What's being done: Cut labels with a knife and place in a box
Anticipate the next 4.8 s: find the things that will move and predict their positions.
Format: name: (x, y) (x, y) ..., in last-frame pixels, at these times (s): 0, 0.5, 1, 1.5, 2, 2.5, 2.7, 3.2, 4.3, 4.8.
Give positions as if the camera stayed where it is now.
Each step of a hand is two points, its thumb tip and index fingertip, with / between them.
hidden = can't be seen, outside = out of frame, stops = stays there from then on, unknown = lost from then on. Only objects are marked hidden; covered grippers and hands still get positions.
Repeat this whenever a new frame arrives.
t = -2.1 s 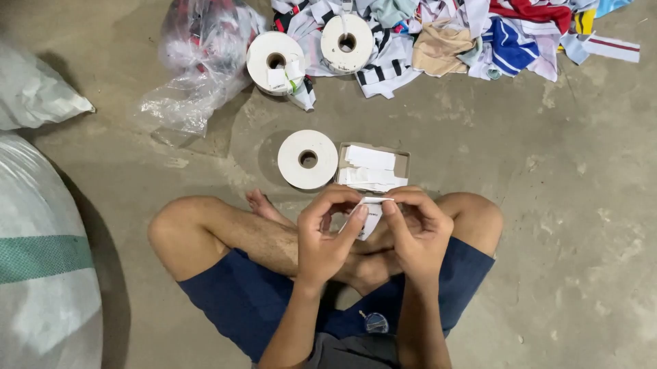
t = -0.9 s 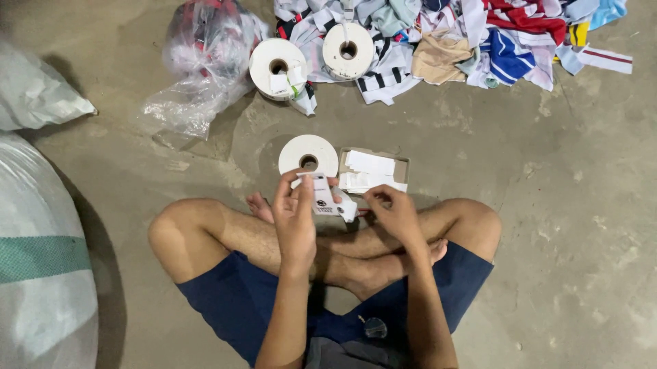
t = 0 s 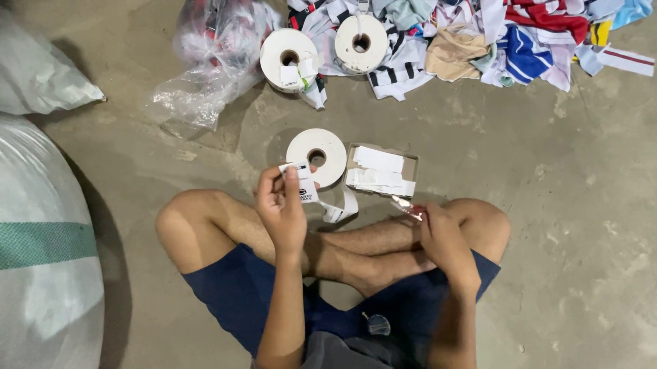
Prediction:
red-handled thread snips: (408, 209) (408, 209) (406, 207) (415, 213) (402, 199) (404, 203) (404, 202) (404, 206) (381, 185) (373, 203)
white printed label strip: (301, 183) (363, 210) (363, 210) (371, 207) (364, 198) (367, 200) (367, 200) (369, 202) (330, 185) (358, 195)
left hand: (292, 169)/(294, 168) (364, 186)/(369, 186) (367, 187)/(372, 188) (378, 194)/(381, 193) (370, 184)/(372, 183) (376, 190)/(378, 188) (378, 189)/(380, 188) (381, 193)/(382, 192) (325, 163)/(330, 166) (363, 178)/(356, 182)
right hand: (421, 211)/(418, 212) (408, 212)/(416, 190) (407, 213)/(417, 192) (402, 211)/(418, 198) (392, 198)/(403, 189) (393, 204)/(405, 193) (393, 202)/(406, 193) (394, 203)/(404, 195) (376, 190)/(384, 181) (381, 188)/(373, 182)

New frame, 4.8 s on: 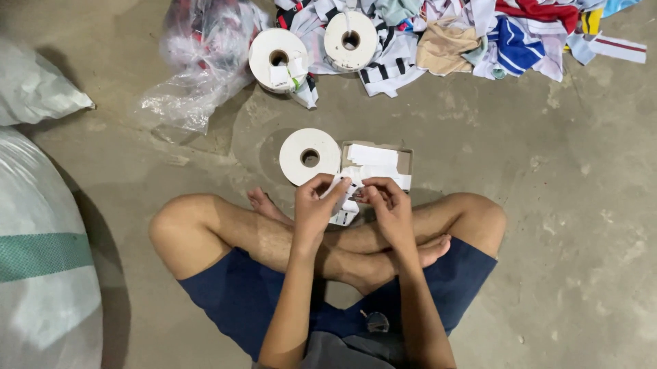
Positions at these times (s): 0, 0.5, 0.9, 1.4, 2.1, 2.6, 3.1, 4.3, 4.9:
white printed label strip: (345, 195) (352, 199) (298, 180) (277, 194) (254, 199) (350, 209) (351, 197) (332, 194) (351, 192)
cut white label: hidden (386, 175) (364, 155) (366, 159) (371, 161) stops
left hand: (349, 178)/(343, 182) (355, 197)/(351, 192) (284, 167)/(285, 167) (253, 181)/(260, 180) (223, 189)/(229, 186) (363, 203)/(359, 198) (327, 173)/(344, 174) (315, 173)/(328, 170) (342, 186)/(346, 176)
right hand: (367, 186)/(360, 181) (407, 172)/(403, 173) (380, 149)/(378, 155) (384, 161)/(385, 157) (365, 209)/(366, 207) (365, 201)/(361, 193) (363, 194)/(363, 191) (326, 230)/(325, 200) (359, 195)/(361, 189)

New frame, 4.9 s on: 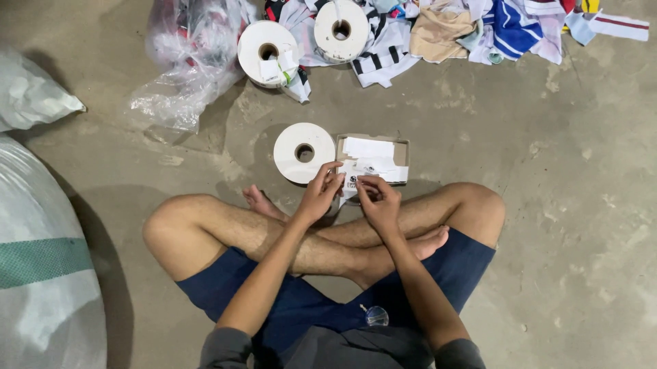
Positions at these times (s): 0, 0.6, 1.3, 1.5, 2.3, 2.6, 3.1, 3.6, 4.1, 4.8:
white printed label strip: (349, 180) (350, 176) (351, 184) (355, 178) (372, 197) (374, 201) (372, 202) (371, 202) (374, 206) (348, 195)
left hand: (340, 175)/(344, 165) (348, 182)/(345, 161) (355, 186)/(353, 174) (356, 183)/(352, 180) (368, 191)/(370, 189) (372, 199)/(370, 195) (363, 195)/(366, 195) (362, 194)/(363, 194) (366, 201)/(369, 200) (333, 182)/(340, 181)
right hand: (358, 184)/(359, 177) (352, 188)/(361, 170) (357, 185)/(358, 179) (362, 185)/(364, 177) (380, 197)/(378, 193) (386, 197)/(379, 197) (383, 198)/(380, 200) (384, 196)/(378, 197) (389, 200)/(381, 195) (397, 189)/(386, 188)

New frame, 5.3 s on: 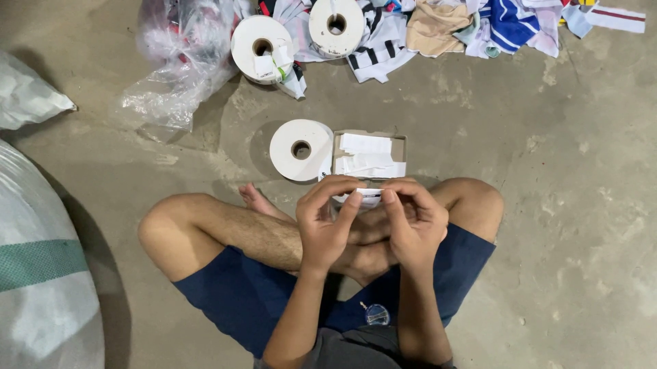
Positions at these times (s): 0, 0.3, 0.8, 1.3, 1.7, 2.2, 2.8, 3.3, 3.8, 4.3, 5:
red-handled thread snips: (371, 200) (371, 200) (371, 200) (360, 202) (358, 203) (385, 176) (390, 191) (393, 196) (389, 211) (388, 215) (395, 216)
white printed label strip: (369, 197) (376, 192) (360, 187) (328, 180) (327, 180) (331, 185) (341, 189) (350, 197) (355, 207) (357, 212) (356, 218)
left hand: (361, 189)/(365, 185) (373, 192)/(379, 193) (365, 180)/(370, 175) (320, 163)/(329, 159) (321, 165)/(335, 159) (330, 168)/(346, 166) (341, 174)/(356, 174) (353, 184)/(366, 195) (356, 206)/(370, 206) (360, 212)/(372, 208) (367, 207)/(365, 225)
right hand: (383, 188)/(381, 187) (398, 178)/(394, 177) (397, 170)/(387, 154) (366, 206)/(368, 191) (365, 204)/(369, 198) (400, 181)/(388, 161) (380, 196)/(388, 176) (380, 196)/(391, 180) (393, 217)/(403, 205) (393, 219)/(402, 209) (393, 219)/(398, 208)

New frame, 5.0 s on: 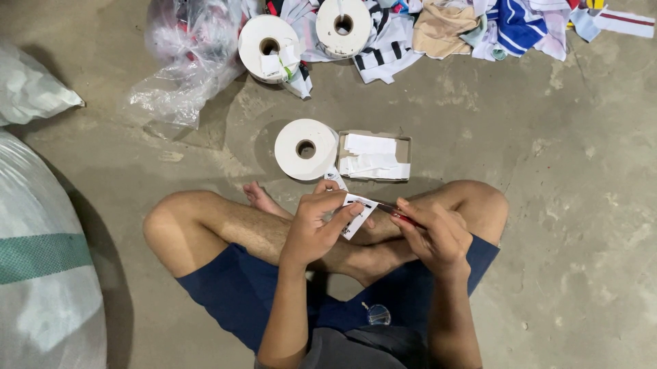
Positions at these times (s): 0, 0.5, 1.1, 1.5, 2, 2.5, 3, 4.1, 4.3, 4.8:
red-handled thread snips: (395, 213) (399, 213) (398, 209) (429, 192) (405, 181) (400, 188) (386, 191) stops
white printed label strip: (356, 214) (357, 214) (360, 219) (355, 184) (361, 177) (341, 184) (335, 184) (343, 189) stops
left hand: (367, 203)/(365, 221) (365, 205)/(359, 222) (367, 209)/(365, 223) (356, 186)/(365, 166) (365, 211)/(353, 144) (344, 177)/(344, 176) (338, 174)/(339, 174) (352, 178)/(349, 176) (353, 182)/(349, 181) (354, 184)/(350, 183)
right hand: (393, 216)/(398, 205) (389, 212)/(393, 202) (389, 210)/(398, 197) (395, 197)/(410, 176) (376, 178)/(377, 175) (399, 189)/(392, 163) (382, 198)/(388, 177) (381, 197)/(388, 177) (383, 196)/(391, 176) (384, 198)/(390, 182)

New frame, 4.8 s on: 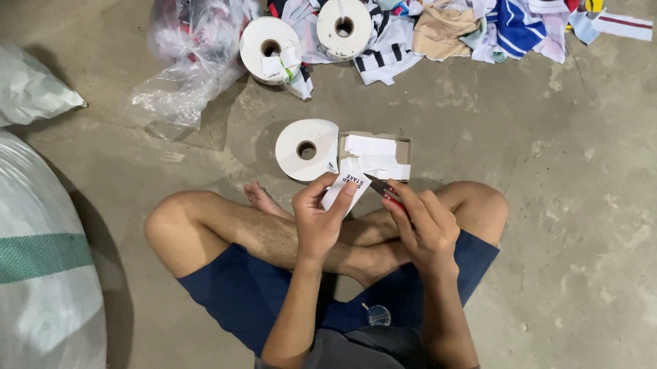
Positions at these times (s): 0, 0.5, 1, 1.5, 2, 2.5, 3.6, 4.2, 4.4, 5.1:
red-handled thread snips: (386, 191) (386, 193) (407, 174) (364, 188) stops
white printed label strip: (346, 192) (346, 193) (340, 181) (345, 188) (356, 181) (348, 183) (362, 214) (366, 202) (364, 203) (348, 191)
cut white label: hidden hidden hidden hidden (376, 171) (378, 167) (364, 155) stops
left hand: (355, 185)/(351, 184) (357, 185)/(354, 186) (344, 171)/(345, 169) (350, 181)/(345, 191) (349, 174)/(348, 182) (345, 175)/(343, 176) (359, 214)/(362, 208) (360, 203)/(364, 197) (358, 203)/(361, 199) (346, 191)/(353, 187)
right hand: (385, 199)/(391, 183) (385, 199)/(391, 187) (404, 172)/(408, 161) (368, 184)/(367, 184) (387, 171)/(384, 170) (400, 150)/(393, 157) (376, 148)/(377, 146) (385, 147)/(381, 142) (386, 154)/(379, 150) (379, 192)/(362, 177)

